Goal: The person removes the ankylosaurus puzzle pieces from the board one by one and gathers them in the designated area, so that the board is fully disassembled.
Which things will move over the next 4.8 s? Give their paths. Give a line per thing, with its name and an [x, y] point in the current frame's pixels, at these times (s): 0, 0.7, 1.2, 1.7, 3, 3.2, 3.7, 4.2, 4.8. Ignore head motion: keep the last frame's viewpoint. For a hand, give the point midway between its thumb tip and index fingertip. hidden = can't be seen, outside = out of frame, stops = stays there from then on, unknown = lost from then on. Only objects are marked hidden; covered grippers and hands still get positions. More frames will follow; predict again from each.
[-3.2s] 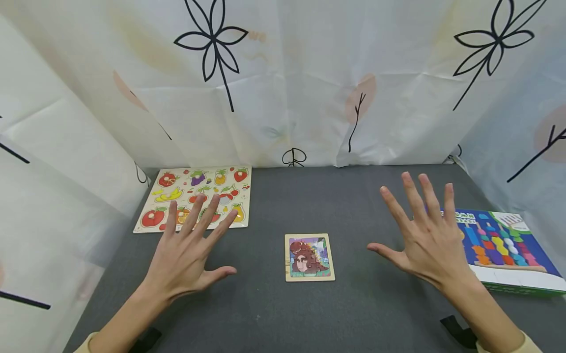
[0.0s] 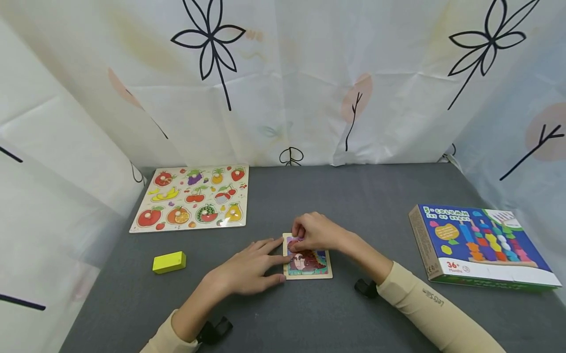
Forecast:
purple and red corner puzzle piece: [293, 241] [293, 242] [292, 241] [293, 241] [332, 231] [337, 229] stops
right hand: [291, 245] [291, 244] [291, 245] [291, 244] [334, 230] [338, 229] [340, 227] [337, 228] [313, 239]

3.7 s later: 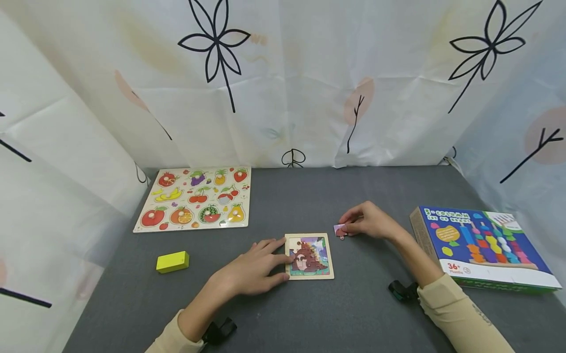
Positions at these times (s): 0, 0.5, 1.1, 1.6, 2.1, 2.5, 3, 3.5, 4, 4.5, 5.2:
pink and red edge puzzle piece: [307, 242] [307, 242] [307, 242] [304, 242] [305, 240] [306, 239] [317, 236] [344, 232] [356, 230] [358, 230] [360, 231]
left hand: [290, 271] [292, 268] [303, 277] stops
right hand: [341, 228] [339, 229] [315, 239] [299, 245] [299, 245] [302, 243] [316, 236] [344, 230] [354, 229] [357, 228] [349, 227]

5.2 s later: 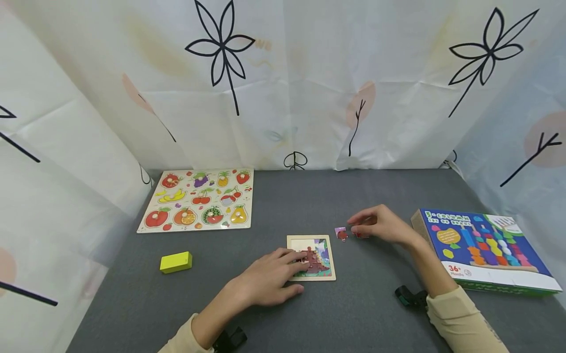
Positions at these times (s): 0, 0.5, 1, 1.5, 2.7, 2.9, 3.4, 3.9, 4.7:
lavender and green corner puzzle piece: [321, 244] [321, 244] [320, 245] [320, 246] [328, 242] [340, 240] [368, 232] [379, 232] [380, 231]
right hand: [351, 229] [333, 236] [318, 248] [318, 251] [327, 242] [341, 237] [369, 230] [379, 228] [382, 226]

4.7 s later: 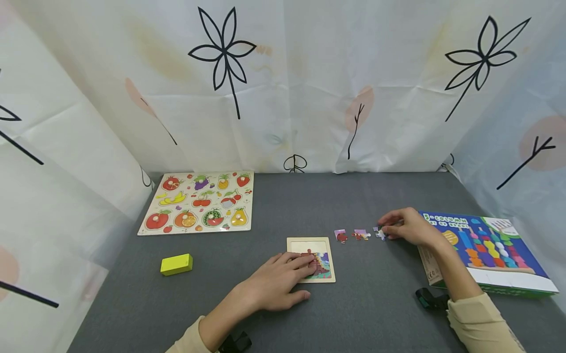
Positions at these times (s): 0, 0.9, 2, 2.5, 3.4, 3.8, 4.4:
blue and brown edge puzzle piece: hidden [298, 258] [299, 258] [298, 257] [311, 257] [329, 253] [344, 254]
left hand: [313, 283] [312, 294] [308, 303] stops
right hand: [381, 228] [348, 233] [295, 258] [295, 259] [311, 256] [328, 252] [344, 253]

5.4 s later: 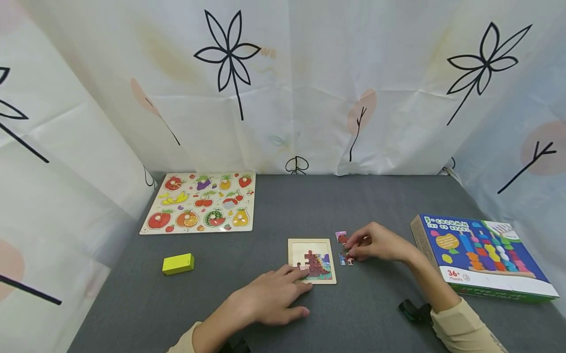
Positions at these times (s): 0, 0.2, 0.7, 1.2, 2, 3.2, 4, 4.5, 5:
reddish-brown puzzle piece: [312, 260] [312, 260] [312, 260] [312, 259] [313, 258] [352, 255] [369, 257] stops
right hand: [349, 254] [347, 253] [333, 254] [315, 257] [311, 257] [354, 251] [366, 252] stops

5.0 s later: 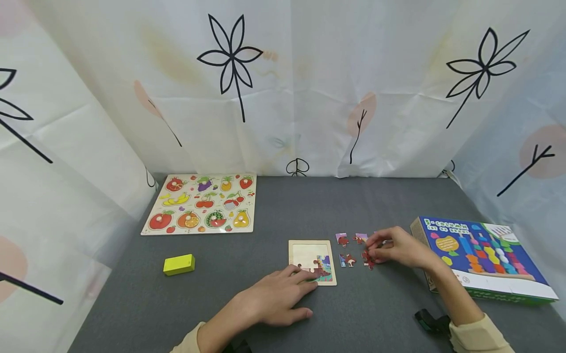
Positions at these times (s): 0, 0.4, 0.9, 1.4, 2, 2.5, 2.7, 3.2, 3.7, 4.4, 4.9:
multicolored teal edge puzzle piece: [324, 262] [324, 262] [324, 262] [323, 261] [323, 260] [322, 260] [329, 261] [364, 259] [384, 258] [388, 257] [389, 261]
right hand: [367, 252] [357, 254] [338, 256] [321, 261] [320, 262] [323, 262] [329, 261] [363, 256] [382, 255] [387, 253] [370, 252]

